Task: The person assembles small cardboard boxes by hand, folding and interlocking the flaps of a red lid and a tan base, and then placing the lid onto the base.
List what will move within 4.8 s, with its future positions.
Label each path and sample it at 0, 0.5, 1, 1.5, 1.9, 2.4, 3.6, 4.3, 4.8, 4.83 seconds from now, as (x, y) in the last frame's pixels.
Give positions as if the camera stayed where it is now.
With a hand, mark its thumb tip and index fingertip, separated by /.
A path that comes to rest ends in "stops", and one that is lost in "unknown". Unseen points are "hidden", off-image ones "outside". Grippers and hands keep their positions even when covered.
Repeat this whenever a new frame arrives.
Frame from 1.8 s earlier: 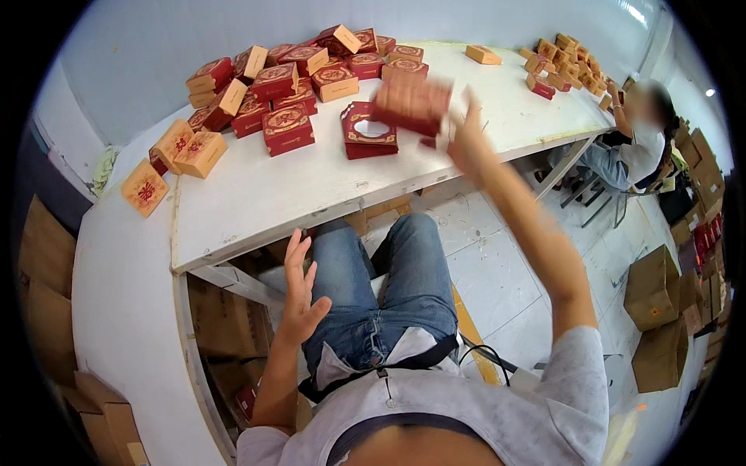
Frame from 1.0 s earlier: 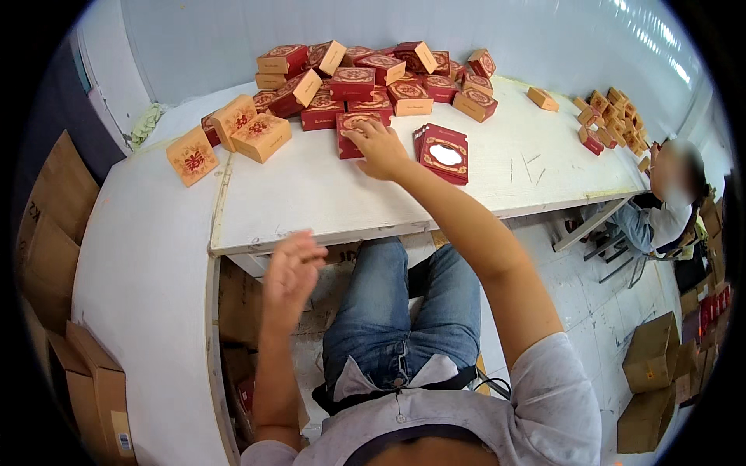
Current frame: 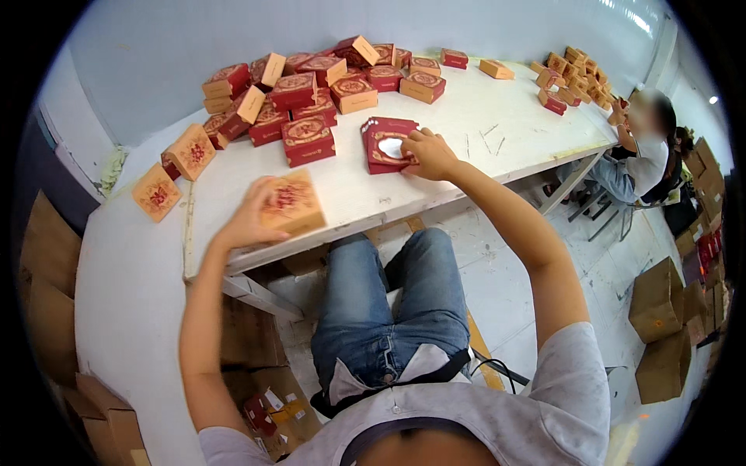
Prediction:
tan printed box base: (289, 205) (328, 192) (328, 192) (328, 192) (328, 192) (328, 192) (328, 192) (361, 263) (374, 277) (374, 275)
red windowed box sleeve: (392, 143) (444, 179) (423, 264) (404, 298) (405, 302) (409, 277) (423, 291) (468, 269) (456, 285) (456, 285)
left hand: (287, 235)/(273, 200) (361, 293)/(322, 231) (424, 327)/(408, 271) (394, 306)/(386, 279) (376, 305)/(377, 282) (390, 297)/(359, 250) (382, 300)/(344, 224) (334, 308)/(334, 230) (344, 289)/(332, 236) (343, 287)/(330, 236)
right hand: (408, 176)/(408, 158) (429, 233)/(441, 216) (414, 323)/(432, 315) (448, 315)/(467, 246) (426, 304)/(423, 265) (431, 279)/(431, 266) (438, 312)/(446, 247) (486, 295)/(487, 226) (471, 308)/(466, 232) (471, 308)/(466, 233)

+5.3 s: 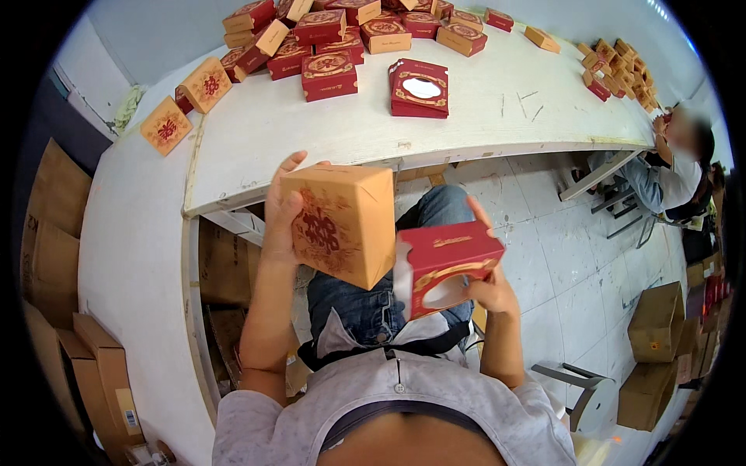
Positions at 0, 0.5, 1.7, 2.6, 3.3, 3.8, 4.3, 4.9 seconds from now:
tan printed box base: (336, 224) (358, 251) (376, 307) (377, 270) (381, 264) (376, 279) (368, 307) (374, 287)
red windowed box sleeve: (446, 268) (451, 250) (444, 277) (433, 206) (416, 184) (414, 199) (402, 227) (419, 225)
left hand: (295, 196)/(301, 151) (377, 251)/(380, 195) (371, 317)/(392, 267) (371, 266)/(372, 203) (362, 244)/(362, 200) (360, 261)/(355, 212) (364, 312)/(352, 223) (368, 289)/(361, 221)
right hand: (471, 286)/(478, 202) (476, 272)/(473, 191) (476, 287)/(464, 211) (495, 227)/(503, 155) (428, 276)/(478, 156) (426, 295)/(485, 171) (419, 323)/(468, 194) (506, 218)/(474, 147)

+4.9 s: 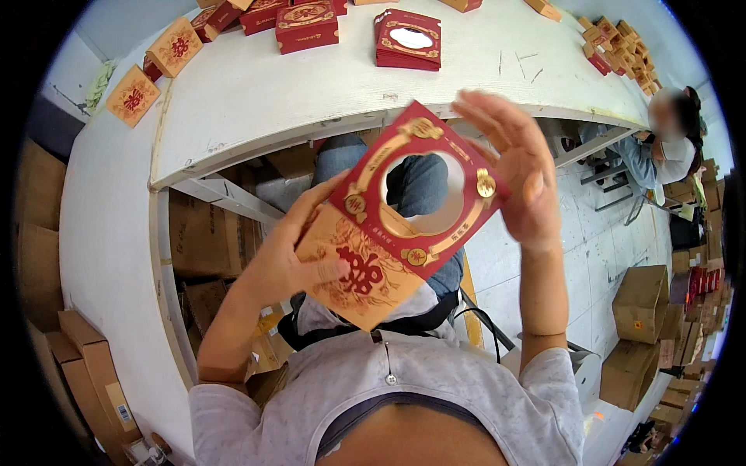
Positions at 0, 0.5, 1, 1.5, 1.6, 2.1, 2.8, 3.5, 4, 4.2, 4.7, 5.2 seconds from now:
tan printed box base: (359, 267) (340, 209) (341, 210) (389, 220) (388, 226) (381, 213) outside stops
red windowed box sleeve: (420, 189) (432, 204) (430, 208) (392, 216) (391, 221) (381, 212) outside stops
tan printed box base: (133, 96) (133, 96) (133, 96) (133, 96) (133, 96) (133, 96) (131, 98) (165, 63) (319, 77) stops
red windowed box sleeve: (409, 38) (409, 38) (409, 38) (409, 38) (409, 38) (409, 38) (409, 38) (413, 38) (412, 41) (432, 38) (384, 189) (375, 184)
left hand: (352, 263)/(343, 181) (321, 174)/(315, 152) (324, 170)/(322, 156) (332, 173)/(350, 144) (335, 182)/(352, 152) (375, 204)/(351, 158) (127, 103)/(99, 99) (138, 81)/(142, 85) (282, 51)/(282, 58) (269, 72)/(263, 62) (374, 262)/(360, 176) (389, 263)/(354, 164)
right hand: (524, 186)/(481, 99) (467, 158)/(447, 127) (454, 187)/(444, 141) (421, 195)/(421, 149) (426, 196)/(428, 151) (399, 222)/(414, 170) (497, 105)/(498, 95) (421, 67)/(423, 42) (424, 78)/(429, 57) (425, 90)/(441, 72) (367, 261)/(389, 249) (381, 265)/(385, 250)

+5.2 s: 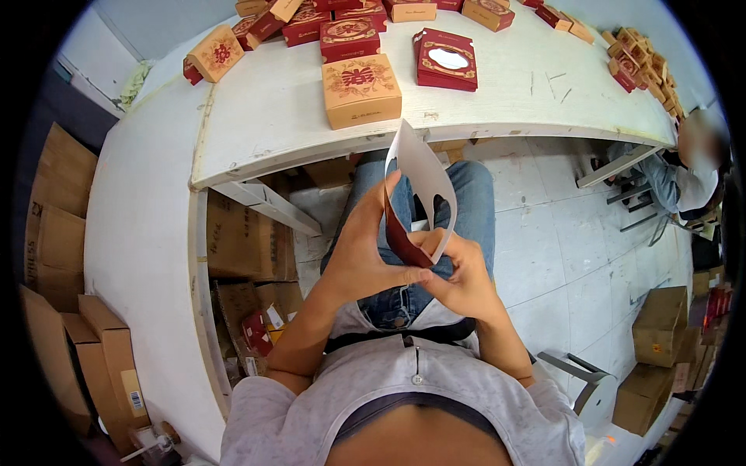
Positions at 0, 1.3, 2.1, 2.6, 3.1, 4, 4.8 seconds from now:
tan printed box base: (361, 90) (361, 90) (361, 90) (361, 90) (354, 106) (399, 211) (393, 243)
red windowed box sleeve: (417, 198) (432, 236) (432, 226) (466, 229) (480, 219) (489, 225) (483, 237)
left hand: (425, 273)/(397, 178) (390, 238)/(397, 219) (406, 250)/(396, 183) (363, 142)/(340, 103) (352, 150)/(391, 107) (392, 207)/(410, 157) (392, 252)/(422, 196)
right hand: (417, 275)/(423, 260) (461, 231)/(451, 227) (461, 232)/(497, 179) (476, 239)/(484, 195) (489, 230)/(492, 200) (499, 245)/(496, 220) (501, 256)/(500, 185)

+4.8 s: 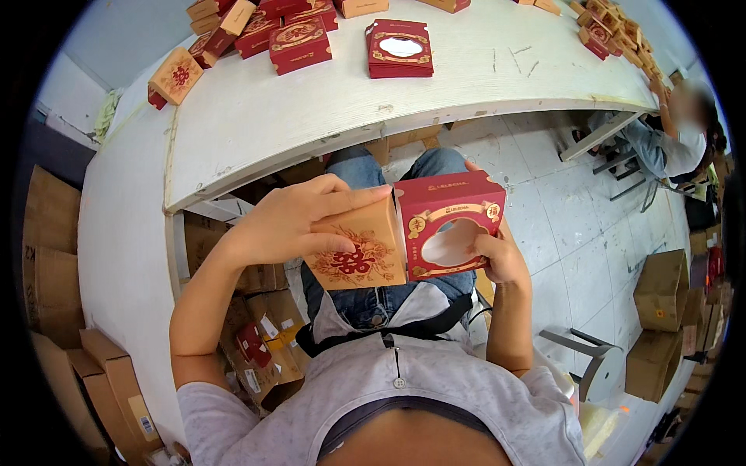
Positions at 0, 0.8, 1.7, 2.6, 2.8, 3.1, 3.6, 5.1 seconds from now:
tan printed box base: (353, 245) (361, 259) (384, 256) (381, 247) (378, 245) (381, 240) (362, 234) (340, 249)
red windowed box sleeve: (450, 227) (444, 228) (419, 150) (401, 130) (404, 129) (415, 127) (391, 128) (417, 243)
left hand: (352, 255)/(379, 193) (358, 264)/(383, 201) (356, 228)/(355, 179) (375, 248)/(329, 168) (373, 245)/(329, 163) (375, 237)/(339, 157) (358, 227)/(326, 159) (342, 223)/(324, 190)
right hand: (473, 245)/(466, 170) (479, 251)/(472, 154) (424, 274)/(496, 117) (456, 251)/(506, 131) (481, 207)/(512, 105) (471, 111)/(489, 51) (423, 120)/(444, 74) (448, 250)/(449, 177)

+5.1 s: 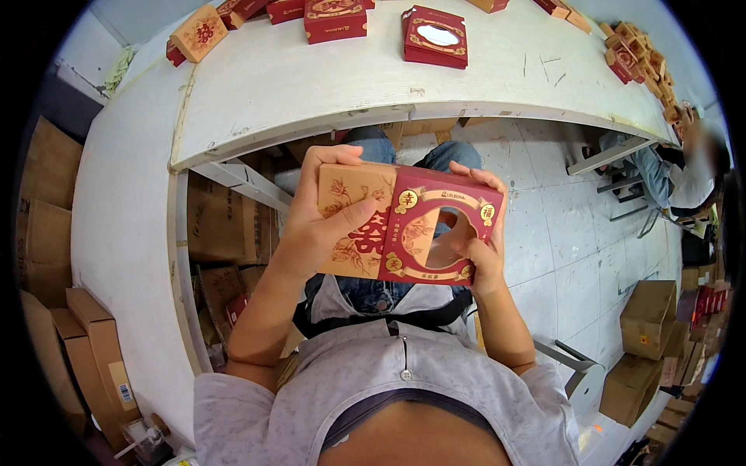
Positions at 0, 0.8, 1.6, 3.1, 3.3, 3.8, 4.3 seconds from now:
tan printed box base: (364, 224) (419, 241) (430, 252) outside outside stops
red windowed box sleeve: (441, 228) (422, 238) (434, 241) outside outside stops
red windowed box sleeve: (437, 36) (437, 36) (437, 36) (437, 36) (437, 36) (427, 32) (436, 19)
left hand: (368, 198)/(352, 161) (354, 183)/(399, 168) (350, 253)/(385, 136) (296, 114)/(292, 73) (269, 105)/(265, 76) (190, 62)/(172, 49) (190, 38)/(171, 38)
right hand: (467, 240)/(476, 168) (455, 234)/(463, 182) (480, 271)/(523, 194) (538, 13)/(539, 32) (488, 39)/(504, 44) (448, 68)/(451, 47) (459, 74)/(453, 54)

